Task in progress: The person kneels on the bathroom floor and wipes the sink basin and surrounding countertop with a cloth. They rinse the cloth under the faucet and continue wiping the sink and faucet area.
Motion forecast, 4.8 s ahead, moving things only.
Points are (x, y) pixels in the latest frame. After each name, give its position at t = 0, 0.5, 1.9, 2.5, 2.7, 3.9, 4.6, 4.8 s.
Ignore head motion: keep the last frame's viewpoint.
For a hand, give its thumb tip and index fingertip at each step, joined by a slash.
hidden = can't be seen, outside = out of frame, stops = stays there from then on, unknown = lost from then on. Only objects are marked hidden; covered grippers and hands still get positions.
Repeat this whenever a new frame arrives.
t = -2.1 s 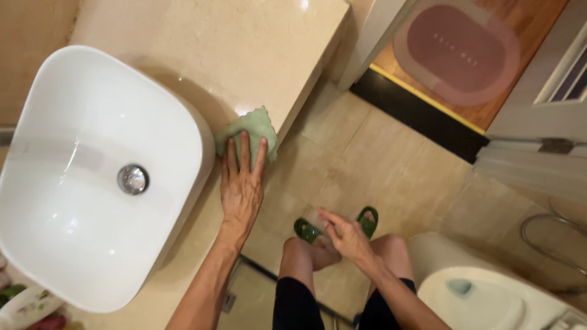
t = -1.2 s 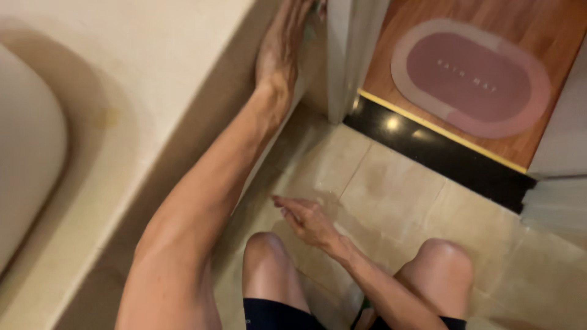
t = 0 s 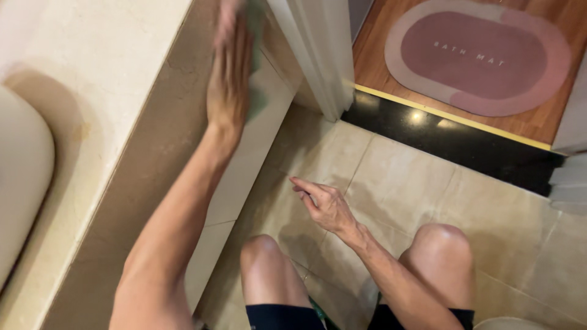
green and pink cleaning cloth: (246, 50) (203, 82) (191, 140) (259, 67) (273, 53) outside outside outside
left hand: (245, 72)/(249, 33) (219, 119)/(208, 82) (221, 167)/(211, 141) unknown
right hand: (304, 195)/(294, 178) (306, 186)/(296, 169) (309, 177)/(298, 161) (300, 186)/(288, 169) (305, 183)/(294, 167) (250, 252)/(232, 245) (226, 276)/(203, 272) (225, 282)/(206, 275)

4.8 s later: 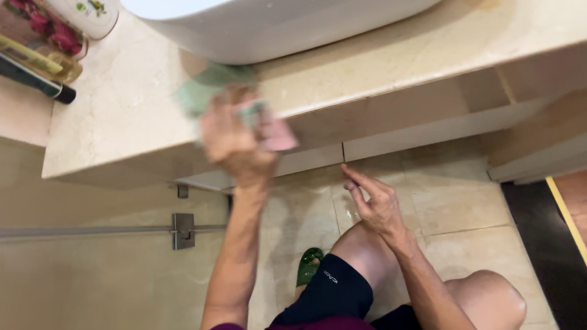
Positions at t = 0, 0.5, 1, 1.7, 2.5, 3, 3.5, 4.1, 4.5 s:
green and pink cleaning cloth: (234, 103) (527, 100) (507, 11) outside outside outside outside (442, 49) (389, 90)
left hand: (263, 103)/(246, 89) (550, 159)/(546, 97) (462, 28)/(474, 8) (430, 77)/(448, 51) (441, 77)/(456, 45) (439, 79)/(453, 48) (443, 70)/(453, 43) (251, 7)/(255, 1) (264, 14)/outside
right hand: (350, 185)/(345, 166) (467, 158)/(500, 127) (497, 28)/(489, 29) outside outside outside outside (417, 33)/(433, 56) (399, 74)/(395, 88)

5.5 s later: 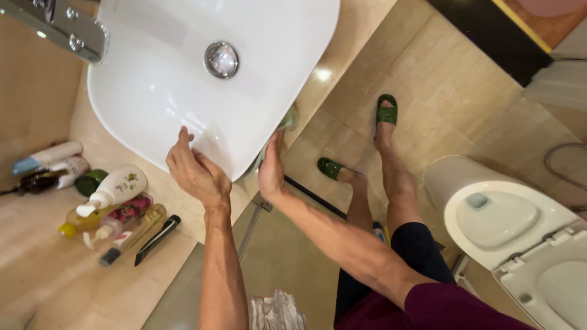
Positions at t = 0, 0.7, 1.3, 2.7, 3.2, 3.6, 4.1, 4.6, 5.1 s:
green and pink cleaning cloth: (288, 121) outside outside outside outside outside outside outside outside
left hand: (194, 156)/(184, 128) (199, 157)/(195, 130) (201, 160)/(198, 133) (218, 171)/(201, 195) (253, 170)/(259, 172) (254, 171)/(266, 180) (251, 166)/(261, 174) stops
right hand: (282, 136)/(284, 120) (366, 5)/outside (359, 3)/outside outside outside outside outside outside outside

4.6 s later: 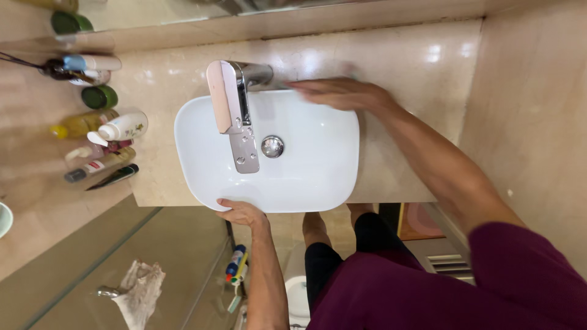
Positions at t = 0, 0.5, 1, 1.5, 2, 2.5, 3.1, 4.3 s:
green and pink cleaning cloth: (289, 85) (348, 81) (358, 84) (311, 82) (332, 84) (355, 195) (286, 173) (194, 258)
left hand: (219, 198)/(217, 201) (221, 200)/(220, 202) (222, 198)/(218, 201) (223, 199)/(218, 201) (225, 201)/(220, 201) (229, 195)/(223, 196) (213, 233)/(217, 217) (158, 254)/(167, 252)
right hand: (304, 102)/(294, 82) (316, 99)/(298, 88) (328, 97)/(319, 95) (331, 98)/(322, 84) (344, 105)/(335, 91) (356, 173)/(369, 160) (299, 163)/(303, 157) (216, 261)/(217, 231)

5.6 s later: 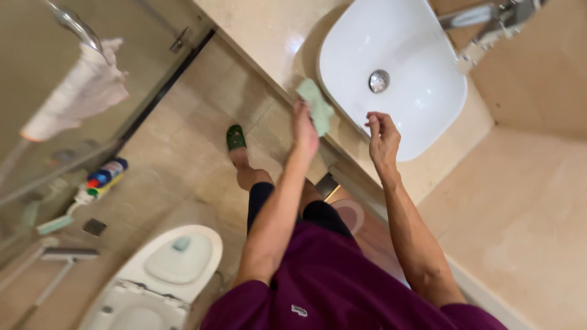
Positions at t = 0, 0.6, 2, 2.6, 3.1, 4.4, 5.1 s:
green and pink cleaning cloth: (316, 105) (311, 67) (321, 18) (305, 53) (346, 132) (307, 41) (336, 11)
left hand: (306, 101)/(308, 90) (300, 72)/(307, 65) (316, 14)/(312, 26) (304, 60)/(293, 34) (369, 146)/(367, 129) (314, 12)/(314, 27) (343, 9)/(343, 10)
right hand: (373, 116)/(369, 115) (367, 120)/(364, 115) (350, 125)/(350, 118) (349, 124)/(349, 117) (399, 151)/(398, 145) (428, 144)/(435, 136) (431, 141)/(441, 138)

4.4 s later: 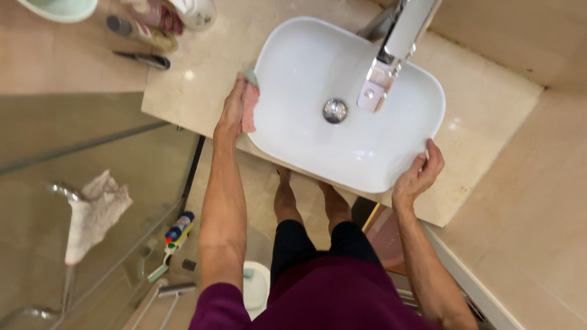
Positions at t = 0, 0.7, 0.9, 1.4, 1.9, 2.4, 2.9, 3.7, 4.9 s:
green and pink cleaning cloth: (250, 99) (257, 66) (272, 37) (251, 78) (260, 167) (343, 156) (407, 188) (362, 181) (353, 186)
left hand: (239, 76)/(256, 79) (259, 64)/(267, 58) (273, 41)/(272, 31) (257, 88)/(253, 81) (250, 146)/(258, 142) (318, 170)/(328, 150) (394, 177)/(409, 161) (348, 182)/(357, 166) (359, 201)/(352, 197)
right hand: (422, 156)/(430, 142) (424, 151)/(438, 142) (422, 153)/(436, 144) (423, 153)/(435, 144) (426, 155)/(439, 145) (411, 161)/(434, 142) (436, 195)/(437, 179) (376, 198)/(379, 176) (368, 183)/(364, 174)

